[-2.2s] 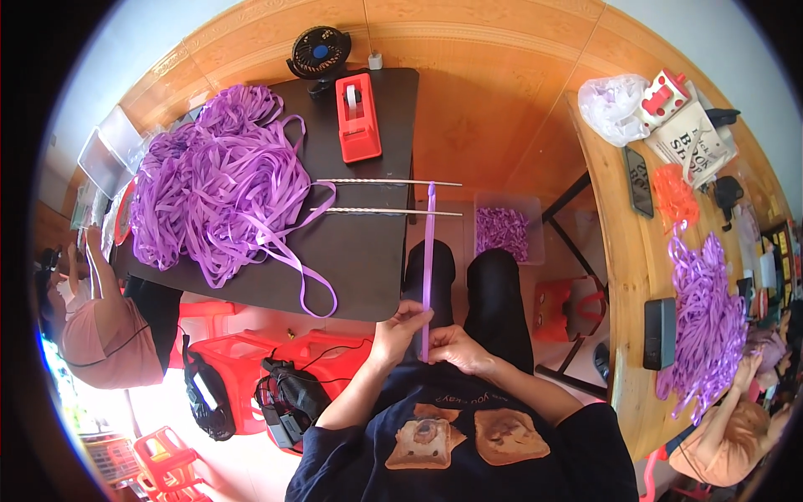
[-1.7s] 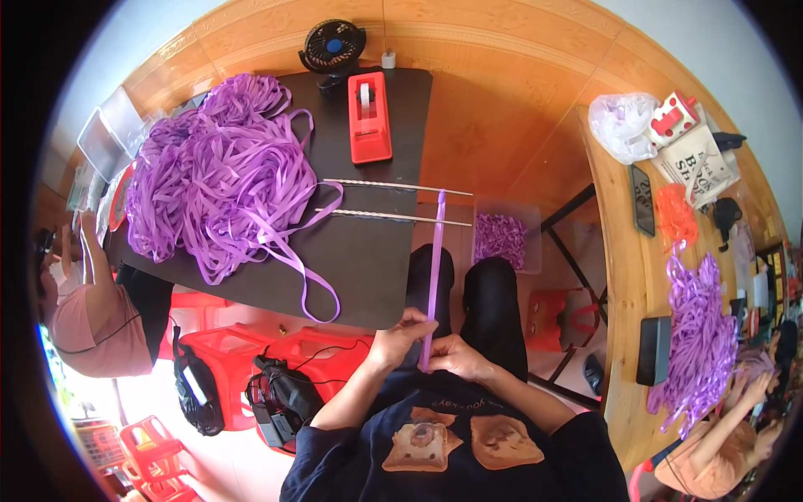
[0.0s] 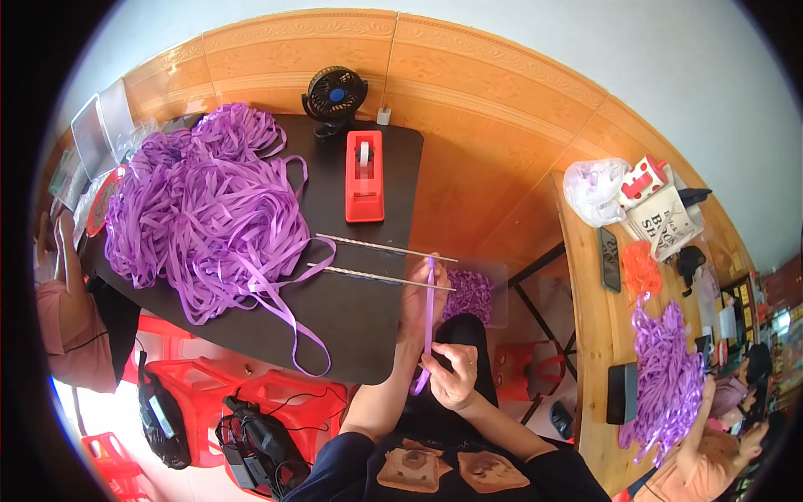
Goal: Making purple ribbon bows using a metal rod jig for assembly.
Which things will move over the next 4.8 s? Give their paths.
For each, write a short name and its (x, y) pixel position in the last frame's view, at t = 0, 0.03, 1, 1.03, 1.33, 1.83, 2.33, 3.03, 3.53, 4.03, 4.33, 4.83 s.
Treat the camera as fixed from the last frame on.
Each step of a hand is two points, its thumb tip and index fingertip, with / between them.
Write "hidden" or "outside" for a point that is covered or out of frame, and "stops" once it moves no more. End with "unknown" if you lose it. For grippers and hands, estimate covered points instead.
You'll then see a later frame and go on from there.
purple ribbon loop: (429, 320) (430, 320) (424, 325) (424, 325) (423, 325) (431, 315) (428, 321) (420, 325) (419, 329) (439, 266) (429, 250) (426, 278)
left hand: (425, 268)/(437, 259) (425, 269)/(436, 257) (418, 268)/(427, 266) (418, 269)/(426, 266) (419, 277)/(427, 268) (413, 273)/(427, 269) (413, 282)/(435, 279) (423, 297)/(427, 307) (418, 296)/(423, 303) (413, 301)/(419, 294) (420, 304)/(421, 296) (423, 281)/(421, 264)
right hand: (425, 365)/(425, 358) (424, 365)/(424, 357) (422, 369)/(422, 362) (422, 369)/(422, 362) (421, 371)/(420, 363) (446, 351)/(435, 337) (423, 377)/(421, 362) (418, 370)/(416, 360) (417, 374)/(417, 365) (458, 222)/(450, 219) (435, 221)/(432, 222) (421, 268)/(417, 271)

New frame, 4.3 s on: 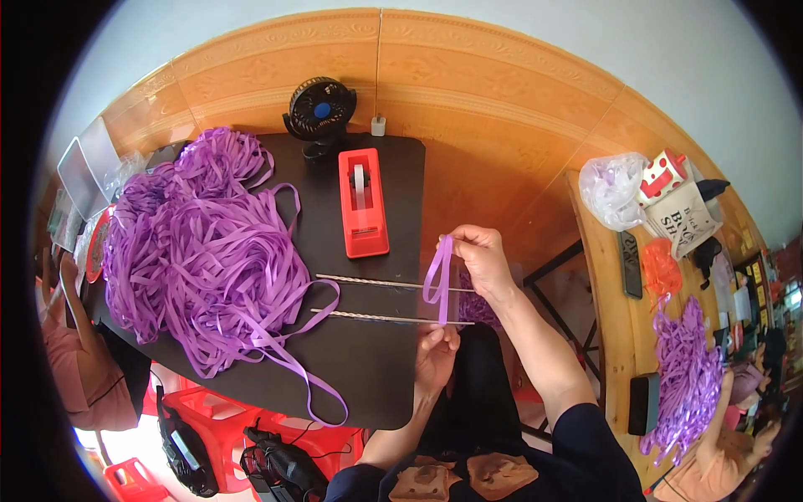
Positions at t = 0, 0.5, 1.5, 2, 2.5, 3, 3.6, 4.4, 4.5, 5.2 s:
purple ribbon loop: (443, 276) (441, 301) (438, 320) (438, 319) (435, 329) (436, 331) (440, 331) (445, 290) (443, 295) (434, 300)
left hand: (437, 335)/(437, 327) (438, 308)/(435, 289) (440, 341)/(450, 336) (443, 343)/(451, 337) (436, 378)/(438, 373) (436, 380)/(440, 382) (436, 400)/(437, 400) (446, 325)/(443, 310) (443, 313)/(433, 295) (435, 311)/(438, 295)
right hand: (447, 241)/(444, 244) (435, 289)/(431, 293) (448, 392)/(451, 383) (446, 396)/(446, 388) (441, 408)/(436, 396) (459, 378)/(457, 374) (442, 376)/(437, 373) (440, 268)/(444, 275) (436, 273)/(440, 278) (447, 332)/(440, 315)

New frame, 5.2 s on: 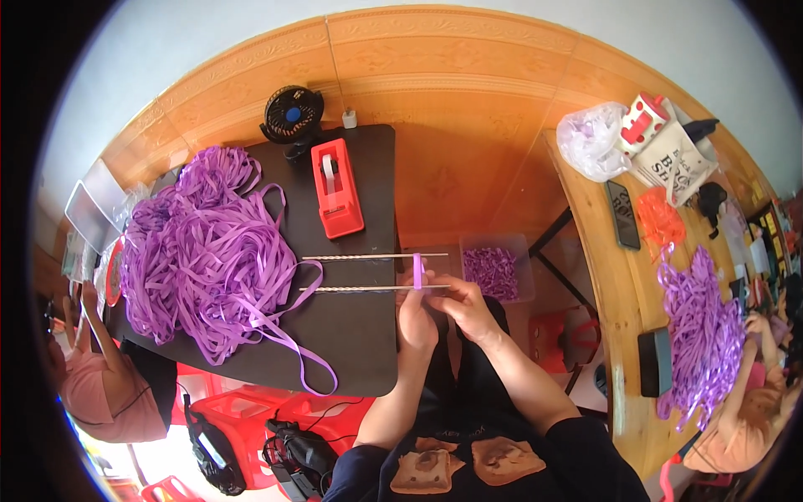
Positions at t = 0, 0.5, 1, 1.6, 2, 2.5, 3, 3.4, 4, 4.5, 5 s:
left hand: (420, 282)/(422, 266) (415, 284)/(423, 273) (417, 286)/(425, 270) (422, 299)/(425, 287) (398, 291)/(420, 300) (393, 280)/(425, 281) (367, 275)/(413, 279) (375, 267)/(416, 272) (398, 280)/(427, 278) (412, 293)/(434, 285) (416, 292)/(429, 292)
right hand: (434, 301)/(425, 285) (429, 298)/(418, 294) (426, 298)/(418, 301) (421, 297)/(415, 306) (421, 294)/(417, 305) (441, 327)/(435, 331) (481, 396)/(478, 397) (480, 391)/(474, 391) (502, 356)/(498, 353) (367, 245)/(364, 246) (342, 193)/(347, 200)

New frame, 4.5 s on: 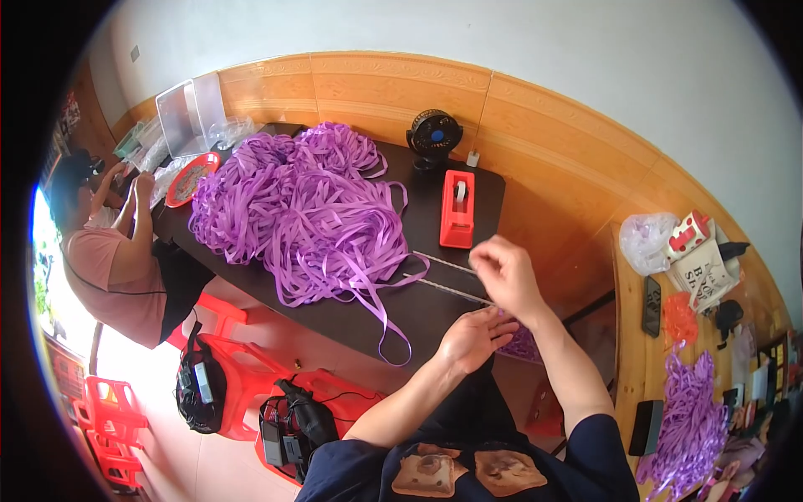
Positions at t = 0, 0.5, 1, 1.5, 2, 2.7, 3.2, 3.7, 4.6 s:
piece of clear tape: hidden hidden (458, 212) (460, 231) (493, 266) (498, 296) hidden hidden hidden
left hand: (491, 309)/(508, 309) (496, 309)/(503, 313) (496, 314)/(505, 310) (496, 324)/(512, 309) (492, 325)/(504, 311) (492, 328)/(504, 310) stops
right hand: (478, 260)/(476, 260) (458, 215)/(459, 223) (462, 215)/(462, 216) (460, 238)/(458, 245) (505, 268)/(505, 278) (503, 299)/(506, 306) (497, 302)/(504, 307) (491, 298)/(506, 303) (507, 304)/(498, 302)

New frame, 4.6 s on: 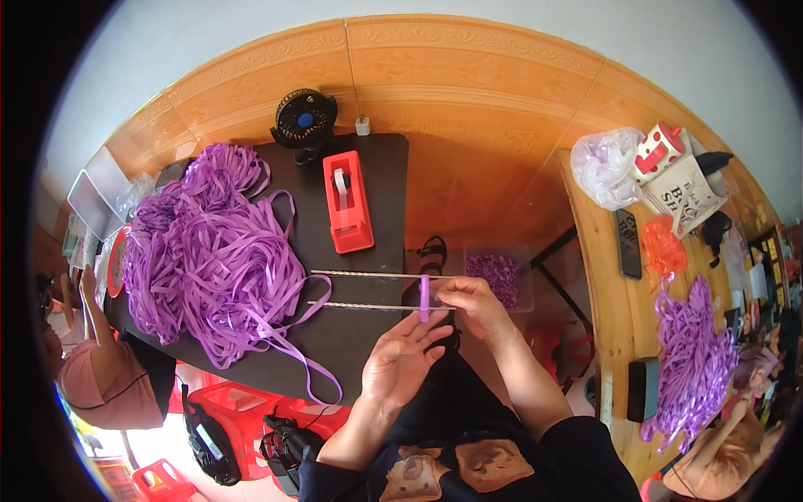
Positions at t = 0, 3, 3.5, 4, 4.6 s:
purple ribbon loop: (424, 299) (483, 293) hidden hidden hidden
purple ribbon loop: (307, 363) (307, 363) (307, 363) (266, 339) (297, 373)
left hand: (414, 347)/(433, 311) (439, 369)/(453, 337) (335, 381)/(319, 370) (320, 347)/(315, 349) (255, 352)/(250, 345)
right hand: (442, 293)/(432, 291) (482, 274)/(472, 252) (511, 292)/(509, 288) (411, 370)/(405, 368) (356, 402)/(355, 398)

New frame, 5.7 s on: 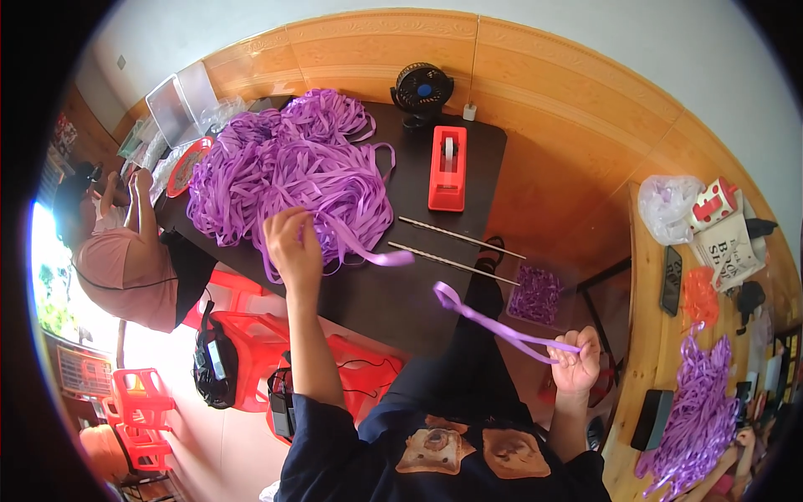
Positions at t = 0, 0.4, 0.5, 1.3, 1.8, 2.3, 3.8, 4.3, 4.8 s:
purple ribbon loop: (502, 330) (499, 353) (512, 368) (506, 331) (527, 355) (525, 349) (518, 273) (495, 271) (486, 305)
left hand: (308, 221)/(307, 217) (485, 363)/(497, 304) (518, 384)/(529, 355) (504, 312)/(519, 317) (507, 351)/(511, 340) (523, 353)/(526, 360) (511, 295)/(517, 290) (494, 290)/(502, 284) (479, 368)/(490, 367)
right hand: (591, 346)/(582, 349) (536, 365)/(532, 368) (546, 365)/(541, 368) (505, 366)/(509, 346) (536, 350)/(537, 343) (537, 353)/(535, 350) (530, 254)/(531, 244) (494, 257)/(495, 247) (472, 321)/(469, 321)

